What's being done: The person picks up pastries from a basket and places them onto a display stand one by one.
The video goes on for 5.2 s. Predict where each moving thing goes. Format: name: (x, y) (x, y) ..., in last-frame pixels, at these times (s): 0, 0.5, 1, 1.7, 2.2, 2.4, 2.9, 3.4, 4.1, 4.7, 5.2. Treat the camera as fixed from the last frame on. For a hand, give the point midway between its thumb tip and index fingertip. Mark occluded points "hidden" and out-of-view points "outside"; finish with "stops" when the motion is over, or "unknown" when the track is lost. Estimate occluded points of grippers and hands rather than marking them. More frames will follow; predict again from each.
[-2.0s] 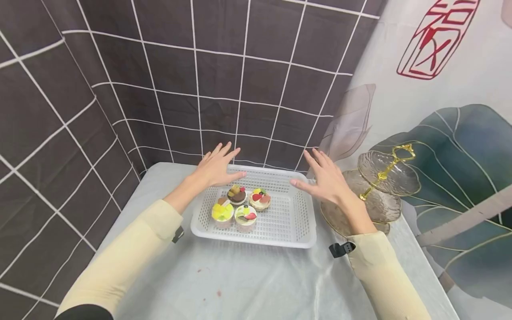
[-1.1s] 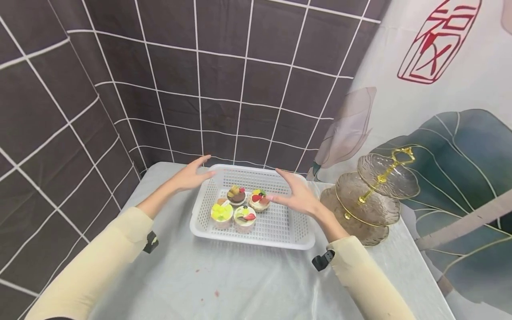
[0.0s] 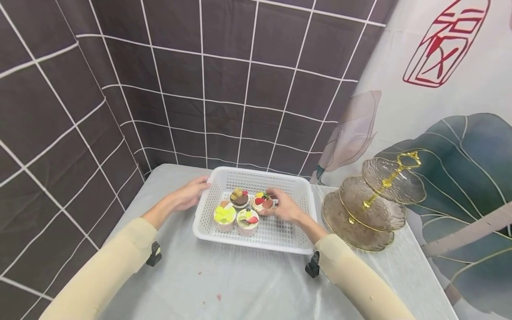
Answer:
cream cupcake with strawberry: (262, 204) (264, 204) (264, 205) (281, 201) (300, 198) (312, 193) (354, 176) (379, 172) stops
right hand: (266, 202) (266, 203) (266, 206) (286, 201) (306, 198) (320, 192) (363, 176) (391, 171) (396, 175) (396, 176) (382, 169)

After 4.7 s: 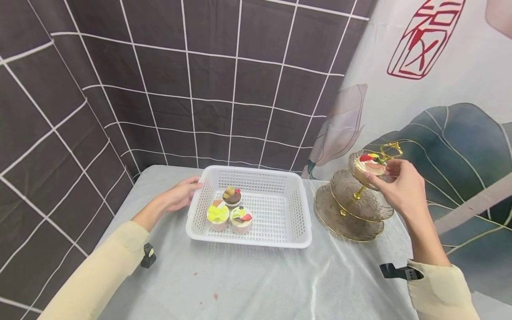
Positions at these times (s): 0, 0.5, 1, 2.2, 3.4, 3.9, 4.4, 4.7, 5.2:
chocolate cupcake with fruit: (232, 196) (232, 196) (232, 196) (232, 196) (231, 195) (233, 195) (232, 195) (234, 189) (244, 186)
right hand: (384, 168) (371, 161) (299, 169) (241, 187) (236, 198) (237, 197) (237, 197) (237, 192) (246, 188)

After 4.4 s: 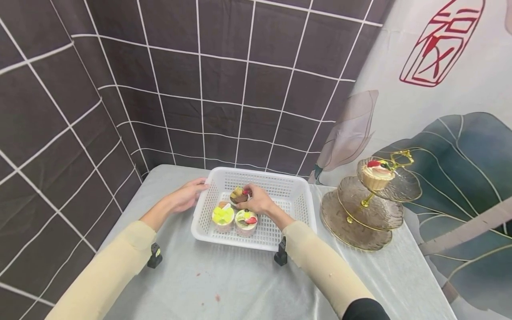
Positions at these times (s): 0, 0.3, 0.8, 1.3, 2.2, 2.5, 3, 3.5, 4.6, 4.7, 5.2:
chocolate cupcake with fruit: (238, 196) (240, 191) (250, 188) (277, 193) (337, 185) (363, 180) (408, 175) (420, 178) (409, 181) stops
right hand: (242, 199) (243, 194) (252, 190) (280, 195) (342, 187) (372, 184) (418, 178) (429, 182) (419, 183) stops

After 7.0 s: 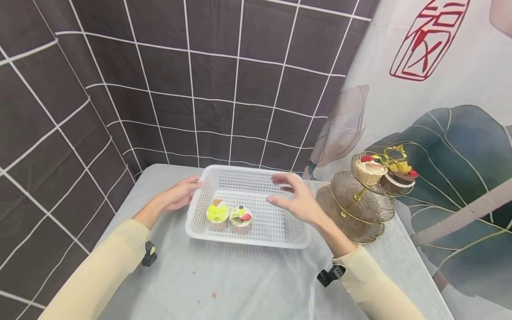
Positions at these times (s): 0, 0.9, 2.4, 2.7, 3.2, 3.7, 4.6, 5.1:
pink cake with white fruit topping: (241, 220) (241, 219) (247, 213) (267, 202) (302, 197) (336, 200) (351, 191) (349, 191)
right hand: (274, 188) (244, 213) (250, 213) (270, 203) (306, 199) (342, 202) (358, 190) (353, 192)

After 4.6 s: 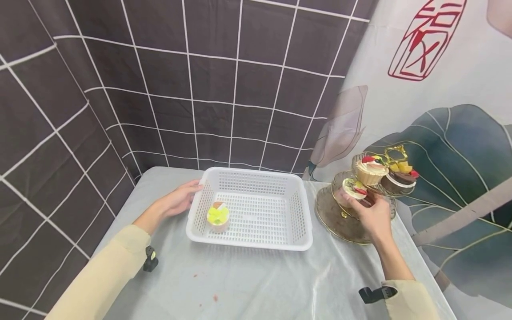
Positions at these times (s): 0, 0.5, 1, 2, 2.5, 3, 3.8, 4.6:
pink cake with yellow topping: (218, 217) (218, 217) (218, 217) (218, 217) (218, 217) (218, 217) (219, 218) (286, 205)
right hand: (359, 191) (354, 193) (358, 199) (283, 201) (234, 210) (221, 213) (222, 220) (291, 207)

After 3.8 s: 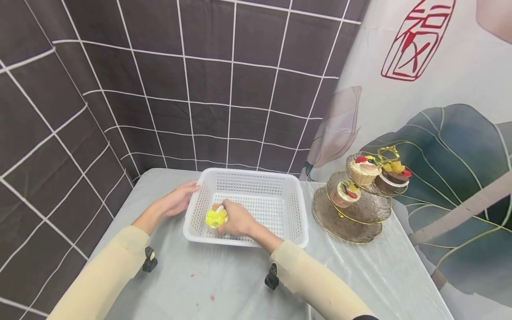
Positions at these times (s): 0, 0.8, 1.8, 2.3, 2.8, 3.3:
pink cake with yellow topping: (217, 219) (282, 204) (368, 212) (375, 204) stops
right hand: (219, 220) (287, 206) (377, 212) (386, 203) (381, 204) (383, 224)

